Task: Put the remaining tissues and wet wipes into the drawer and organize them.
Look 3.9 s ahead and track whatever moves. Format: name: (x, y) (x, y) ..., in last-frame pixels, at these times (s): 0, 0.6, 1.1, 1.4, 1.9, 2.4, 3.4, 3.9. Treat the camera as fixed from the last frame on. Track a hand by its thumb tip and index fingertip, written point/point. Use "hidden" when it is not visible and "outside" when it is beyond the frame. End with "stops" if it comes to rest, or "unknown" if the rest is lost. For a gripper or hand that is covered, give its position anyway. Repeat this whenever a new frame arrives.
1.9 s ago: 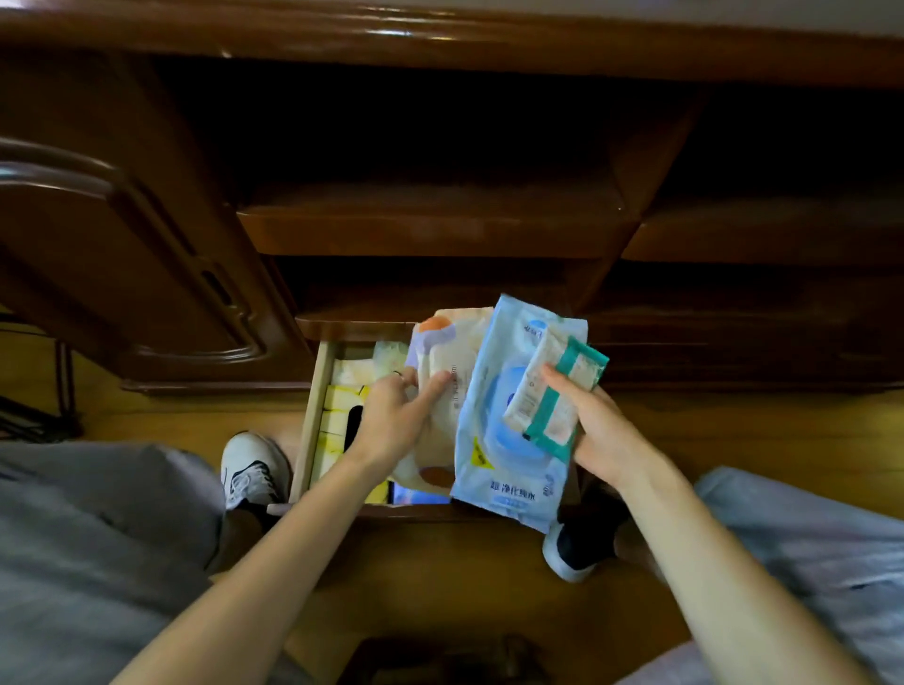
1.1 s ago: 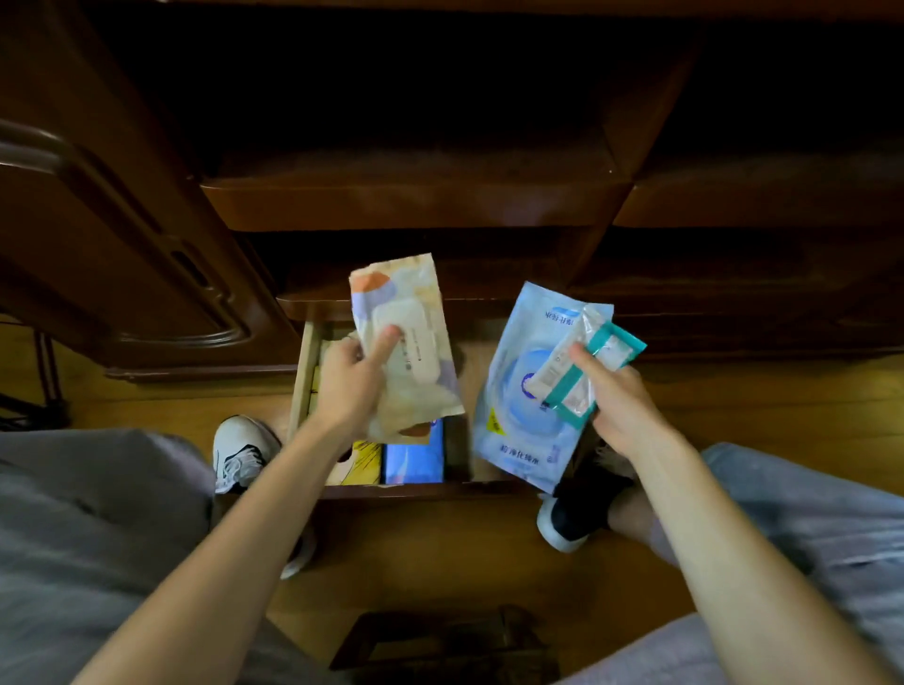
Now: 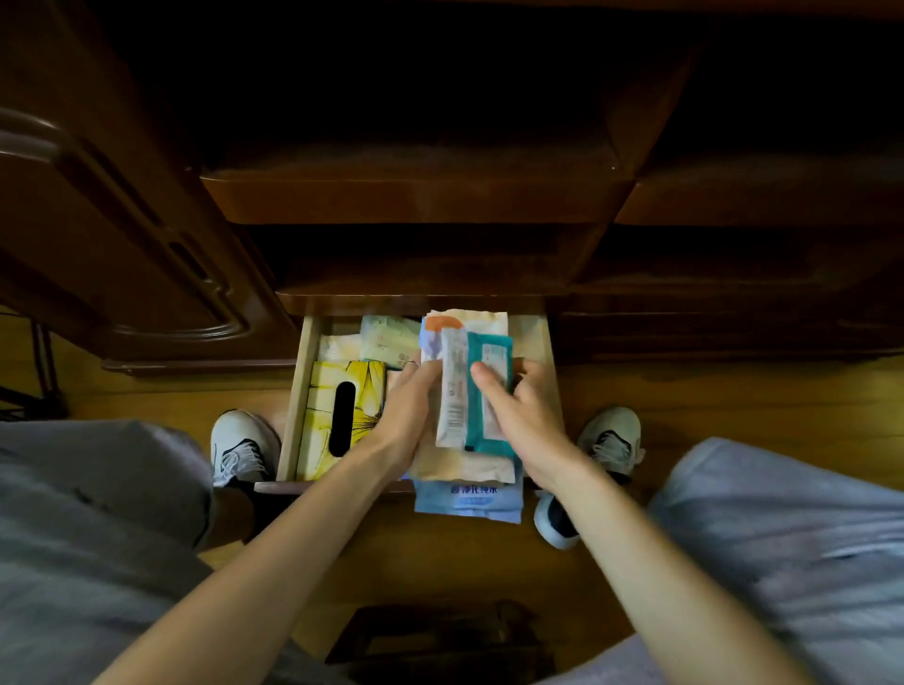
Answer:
stack of wet wipe packs: (468, 410) (504, 391) (495, 417) stops
pale yellow-green soft tissue pack: (390, 340) (390, 340) (390, 340) (390, 340) (390, 340) (390, 340) (390, 340) (404, 326)
left hand: (443, 358)/(461, 361) (403, 365)/(402, 363) (410, 413)/(411, 394) (417, 434)/(417, 399) (422, 436)/(424, 386) (420, 449)/(423, 391) (416, 452)/(415, 381) (403, 356)/(376, 320)
right hand: (475, 371)/(498, 365) (489, 364)/(523, 325) (481, 387)/(488, 344) (453, 408)/(459, 361) (455, 399)/(465, 349) (467, 413)/(484, 370) (472, 420)/(488, 384) (421, 344)/(438, 339)

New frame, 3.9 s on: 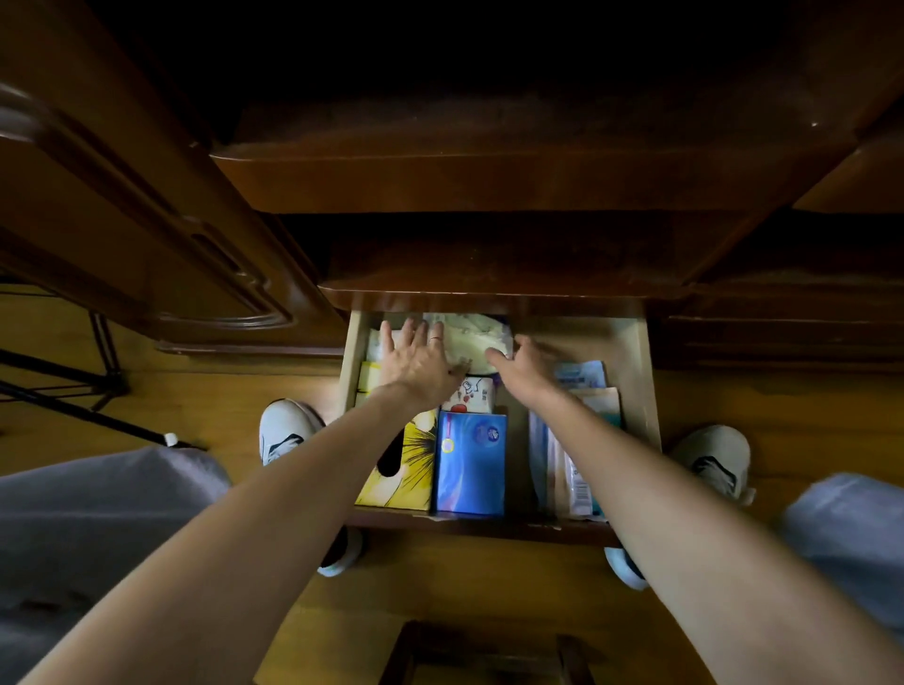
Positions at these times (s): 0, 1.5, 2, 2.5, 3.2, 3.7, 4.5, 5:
pale yellow-green soft tissue pack: (470, 340) (475, 341) (473, 341) (535, 335) (545, 337) (495, 367) (480, 357) (480, 357)
small pink cartoon tissue pack: (472, 395) (472, 395) (472, 395) (481, 393) (476, 341) (459, 341) (430, 342) (435, 328)
left hand: (465, 362)/(434, 316) (456, 338)/(449, 346) (457, 340)/(442, 342) (487, 397)/(487, 371) (474, 356)/(468, 338) (467, 335)/(463, 325) (399, 345)/(397, 330) (388, 360)/(387, 329)
right hand: (487, 348)/(506, 339) (505, 347)/(504, 331) (492, 349)/(499, 338) (573, 343)/(590, 331) (570, 355)/(593, 333) (529, 341)/(501, 320) (448, 353)/(430, 318) (433, 342)/(452, 342)

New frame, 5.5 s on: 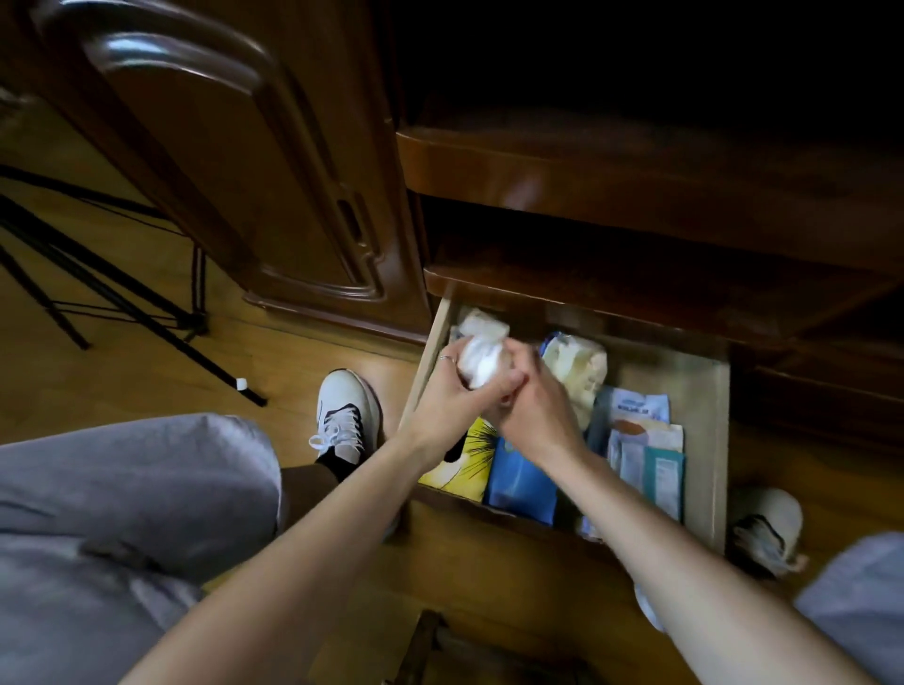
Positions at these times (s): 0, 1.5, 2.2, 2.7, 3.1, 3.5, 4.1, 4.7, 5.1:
small pink cartoon tissue pack: (483, 362) (418, 386) (416, 383) (417, 383) (418, 383) (424, 375) (526, 344) (497, 343) (497, 344)
small pale pastel tissue pack: (482, 326) (495, 330) (464, 340) (482, 327) (467, 335) stops
left hand: (519, 378)/(486, 346) (424, 363)/(403, 373) (418, 361)/(404, 372) (420, 361)/(405, 371) (419, 361)/(405, 371) (423, 358)/(401, 361) (446, 347)/(428, 332) (450, 384)/(412, 361) (449, 385)/(412, 361)
right hand: (478, 398)/(509, 339) (492, 346)/(496, 317) (458, 347)/(475, 351) (474, 332)/(501, 335) (479, 328)/(492, 350) (476, 330)/(483, 340) (525, 342)/(533, 348) (501, 342)/(521, 355) (570, 388)/(607, 344)

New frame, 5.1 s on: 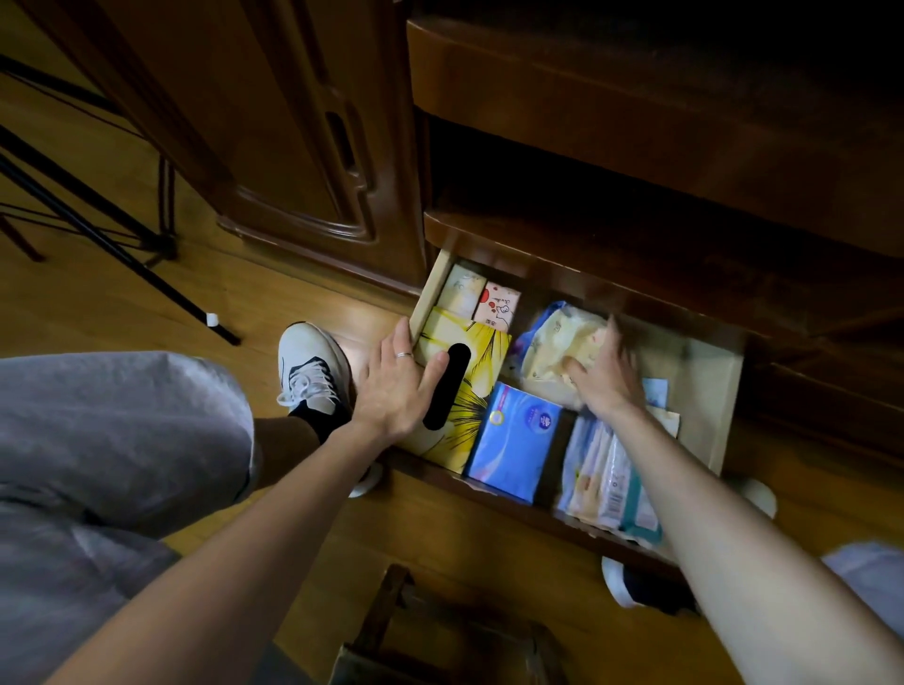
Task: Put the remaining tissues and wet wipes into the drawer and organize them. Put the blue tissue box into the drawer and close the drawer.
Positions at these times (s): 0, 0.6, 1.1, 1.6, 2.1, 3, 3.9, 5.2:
pale yellow-green soft tissue pack: (559, 350) (537, 342) (545, 344) (552, 341) stops
left hand: (439, 347)/(401, 315) (443, 349)/(403, 314) (459, 355)/(416, 299) unknown
right hand: (568, 361)/(614, 319) (568, 347)/(594, 321) (556, 349)/(598, 331) unknown

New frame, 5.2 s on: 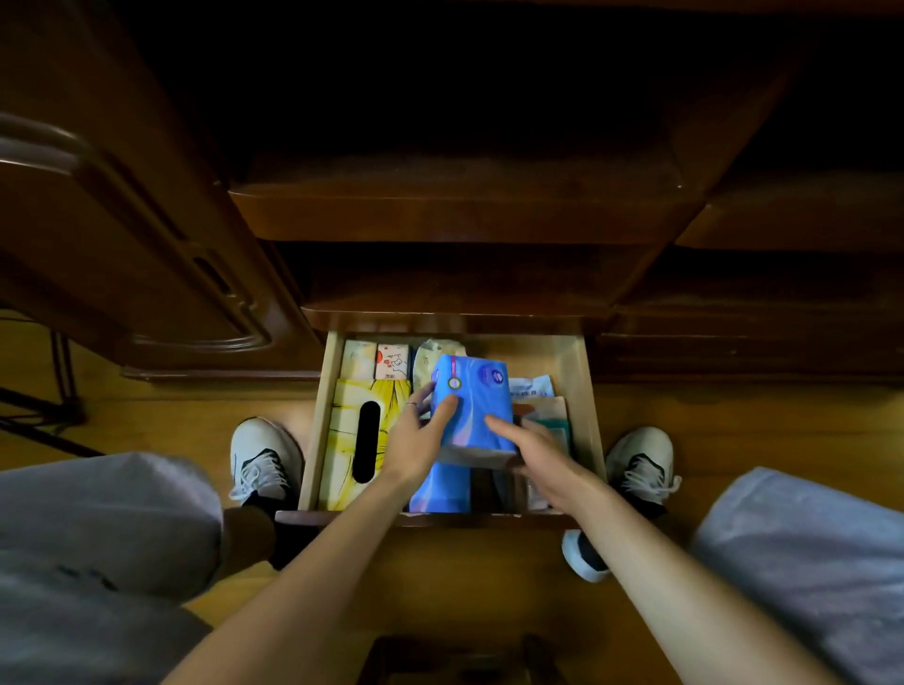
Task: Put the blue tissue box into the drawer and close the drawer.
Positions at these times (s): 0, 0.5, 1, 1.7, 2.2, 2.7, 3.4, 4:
blue tissue box: (473, 407) (523, 358) (523, 353) (519, 353) (517, 355) (511, 355) (522, 358) (522, 358)
left hand: (452, 397)/(438, 384) (452, 426)/(443, 409) (443, 445)/(441, 419) (470, 525)/(454, 475) (468, 531)/(453, 476) (465, 526)/(449, 475) (468, 531)/(450, 476) (379, 529)/(395, 482)
right hand: (482, 419)/(482, 421) (513, 361)/(514, 371) (507, 352)/(504, 366) (502, 373)/(523, 337) (506, 382)/(513, 335) (486, 372)/(505, 333) (441, 401)/(428, 377) (490, 496)/(513, 480)

